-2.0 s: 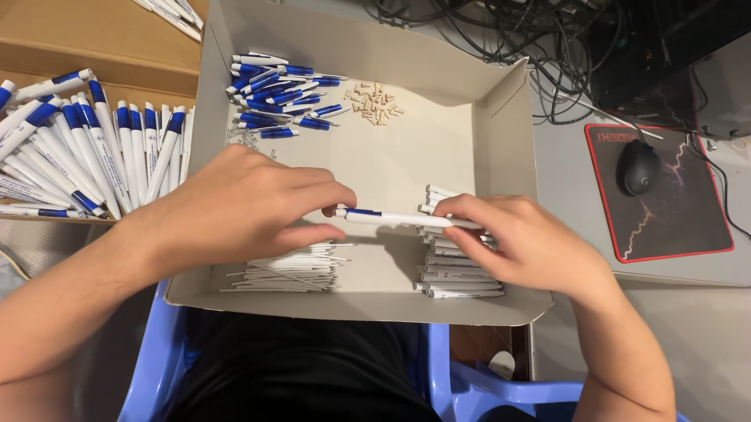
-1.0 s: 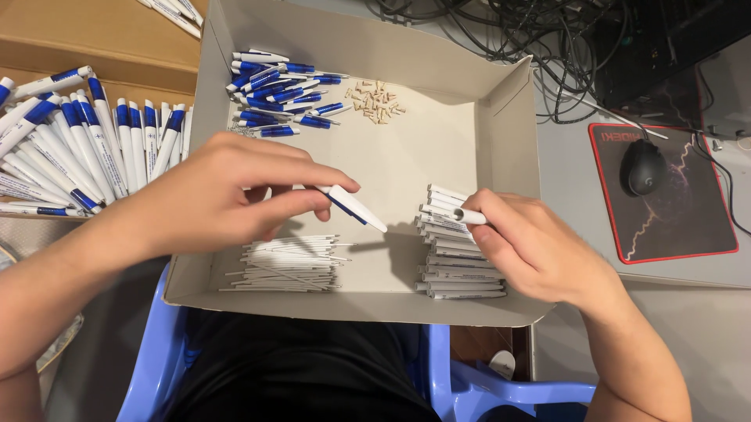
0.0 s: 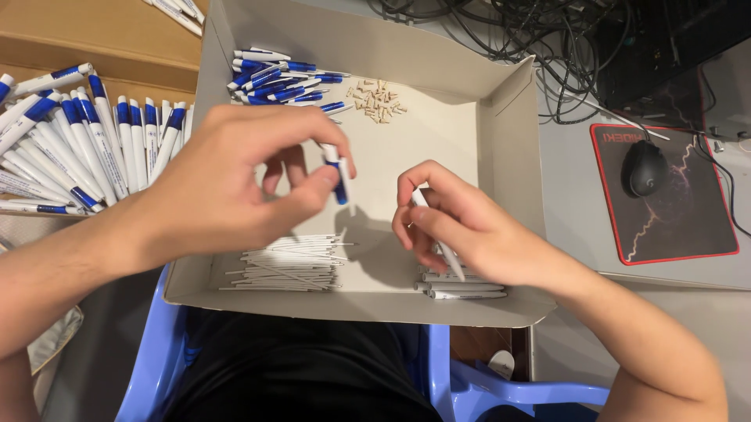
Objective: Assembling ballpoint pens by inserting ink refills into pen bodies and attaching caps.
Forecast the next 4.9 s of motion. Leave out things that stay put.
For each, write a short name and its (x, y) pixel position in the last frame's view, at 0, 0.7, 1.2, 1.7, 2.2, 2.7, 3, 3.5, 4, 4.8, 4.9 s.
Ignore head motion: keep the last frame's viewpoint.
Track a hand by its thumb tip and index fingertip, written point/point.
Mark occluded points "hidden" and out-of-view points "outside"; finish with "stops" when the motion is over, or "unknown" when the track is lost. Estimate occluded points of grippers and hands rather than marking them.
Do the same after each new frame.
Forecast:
white pen barrel: (438, 234) (435, 240) (439, 179) (427, 106) (423, 123) (406, 140) (393, 152) (401, 158) (437, 155) (462, 157) (461, 158)
blue and white pen cap: (337, 173) (379, 195) (289, 77) (279, 60) hidden hidden hidden hidden hidden hidden hidden
thin white ink refill: hidden hidden hidden hidden hidden hidden hidden (378, 163) (387, 156) (360, 159) (351, 163)
left hand: (334, 173)/(343, 178) (363, 188)/(370, 192) (281, 89)/(294, 68) (286, 69)/(279, 55) (262, 67)/(238, 54) (311, 104)/(322, 81) (368, 187)/(365, 177) (349, 161)/(360, 190) (329, 161)/(336, 176) (293, 152)/(299, 175) (291, 159)/(292, 170)
right hand: (411, 209)/(408, 212) (382, 201)/(361, 218) (409, 147)/(390, 150) (409, 64)/(396, 74) (411, 123)/(387, 134) (415, 128)/(386, 118) (401, 158)/(387, 138) (404, 160)/(395, 141) (417, 154)/(408, 133) (454, 155)/(450, 160) (452, 159)/(447, 159)

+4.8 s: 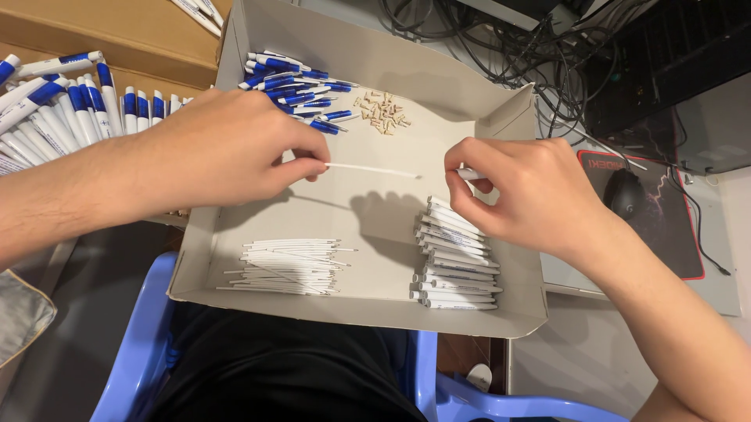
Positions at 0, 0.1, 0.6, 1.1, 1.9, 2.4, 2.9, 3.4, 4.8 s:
white pen barrel: (471, 175) (469, 175) (449, 206) (445, 205) hidden hidden hidden hidden hidden
thin white ink refill: (372, 170) (361, 173) (294, 224) (312, 230) hidden hidden hidden hidden hidden
left hand: (308, 159)/(310, 180) (305, 165)/(303, 176) (225, 188)/(233, 213) (259, 201)/(274, 224) (389, 225)/(407, 229) (359, 251)/(366, 246) (377, 280)/(376, 285) (361, 258)/(364, 271) (121, 87)/(141, 73)
right hand: (463, 172)/(460, 177) (460, 176)/(456, 175) (440, 197)/(451, 199) (432, 199)/(436, 195) (402, 196)/(414, 196) (429, 193)/(421, 175) (460, 217)/(438, 200) (459, 255)/(448, 242) (460, 297)/(456, 289)

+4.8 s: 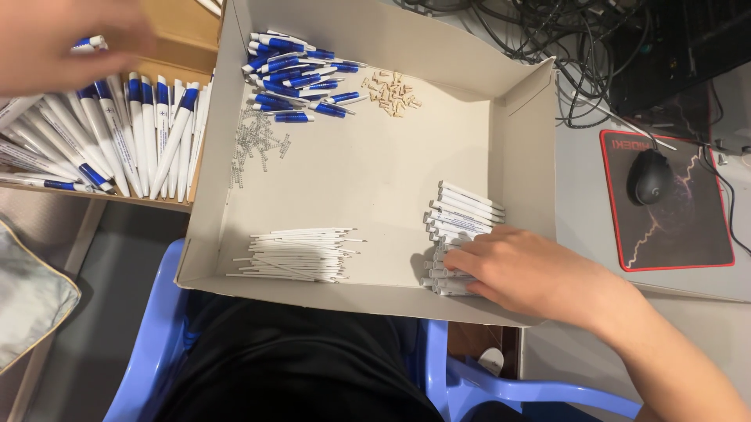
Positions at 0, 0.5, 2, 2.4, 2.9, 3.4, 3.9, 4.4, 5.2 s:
blue and white pen cap: hidden hidden (369, 199) (360, 194) stops
left hand: (124, 75)/(144, 59) (77, 117)/(103, 119) (387, 211)/(392, 192) (374, 205)/(380, 192) (369, 206)/(376, 184) (360, 195)/(369, 175) (369, 199)/(365, 186) (368, 198)/(360, 186) (358, 198)/(342, 185)
right hand: (473, 286)/(469, 278) (459, 280)/(473, 275) (422, 214)/(414, 206) (425, 210)/(416, 211) (428, 205)/(421, 209) (437, 197)/(442, 218) (435, 202)/(436, 218) (432, 205)/(431, 219) (431, 209)/(429, 220)

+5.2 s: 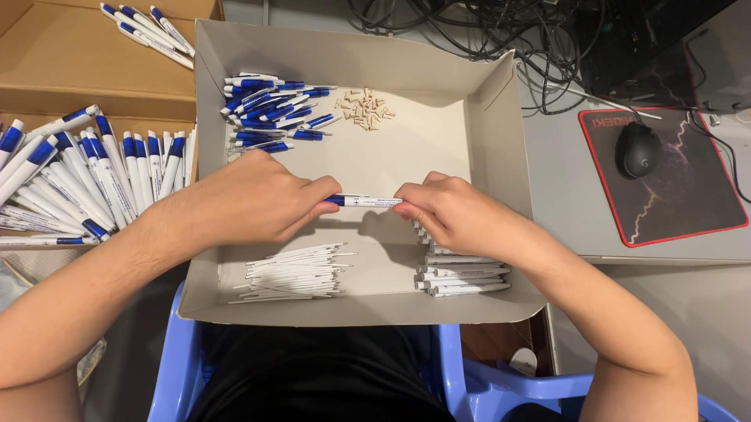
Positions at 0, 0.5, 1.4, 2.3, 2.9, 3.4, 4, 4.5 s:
left hand: (330, 208)/(315, 199) (327, 213)/(300, 211) (325, 208)/(325, 205) (321, 208)/(312, 213) (321, 210)/(308, 216) (319, 211)/(313, 215) stops

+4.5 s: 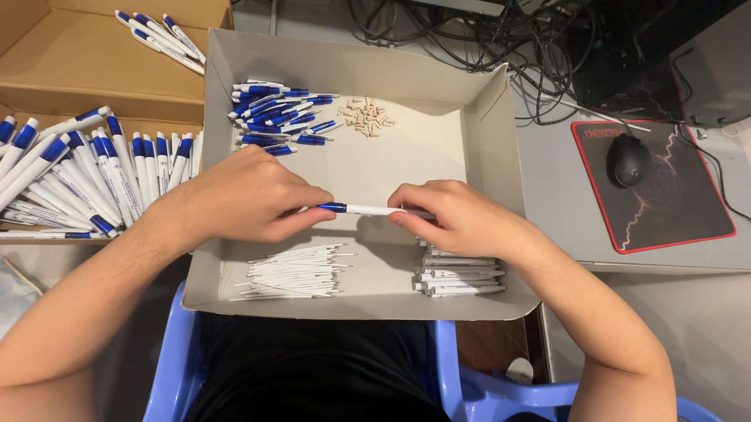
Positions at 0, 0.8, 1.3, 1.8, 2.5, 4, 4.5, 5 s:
white pen barrel: (388, 211) (390, 212) (393, 214) (394, 215) (393, 215) (388, 217) (402, 213) (403, 215)
blue and white pen cap: (331, 207) (332, 211) (334, 214) (335, 214) (337, 212) (336, 211) (341, 197) (328, 158)
left hand: (325, 211)/(319, 216) (325, 211)/(318, 216) (326, 213)/(321, 217) (327, 214)/(323, 218) (328, 215)/(320, 219) (331, 215)/(333, 212) (334, 202)/(337, 196) (320, 164)/(327, 153)
right hand: (395, 213)/(397, 220) (398, 219)/(396, 215) (396, 221)/(396, 216) (396, 222)/(393, 216) (395, 221)/(385, 216) (395, 216)/(381, 215) (400, 220)/(392, 211) (401, 220)/(394, 213)

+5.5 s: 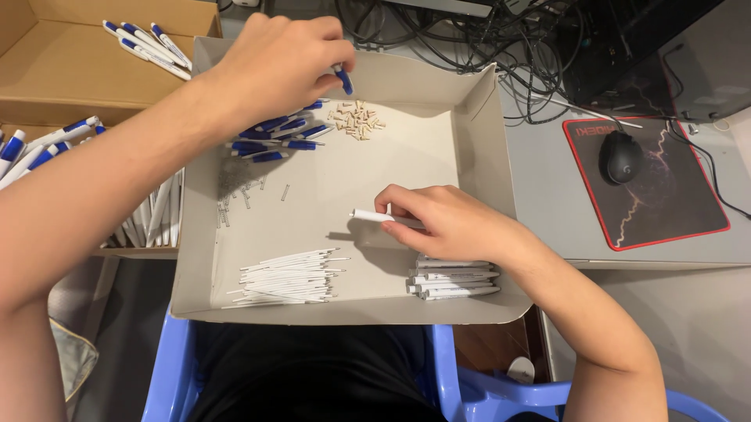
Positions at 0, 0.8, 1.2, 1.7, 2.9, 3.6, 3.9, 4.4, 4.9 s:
white pen barrel: (393, 219) (390, 221) (390, 222) (389, 224) (391, 217) (433, 209) (450, 204) (408, 224) (407, 225)
blue and white pen cap: (343, 79) (346, 84) (315, 85) (255, 89) (241, 87) stops
left hand: (333, 77)/(338, 71) (336, 77)/(345, 83) (299, 76)/(292, 79) (209, 81)/(213, 93) (332, 223)/(342, 225) (284, 214)/(298, 224) (277, 212)/(295, 219) (290, 216)/(305, 223) (290, 216)/(303, 223)
right hand: (390, 225)/(384, 217) (387, 228)/(382, 221) (387, 228)/(382, 221) (386, 230)/(381, 224) (389, 222)/(378, 218) (430, 215)/(408, 209) (446, 208)/(429, 206) (408, 226)/(392, 226) (405, 230)/(388, 229)

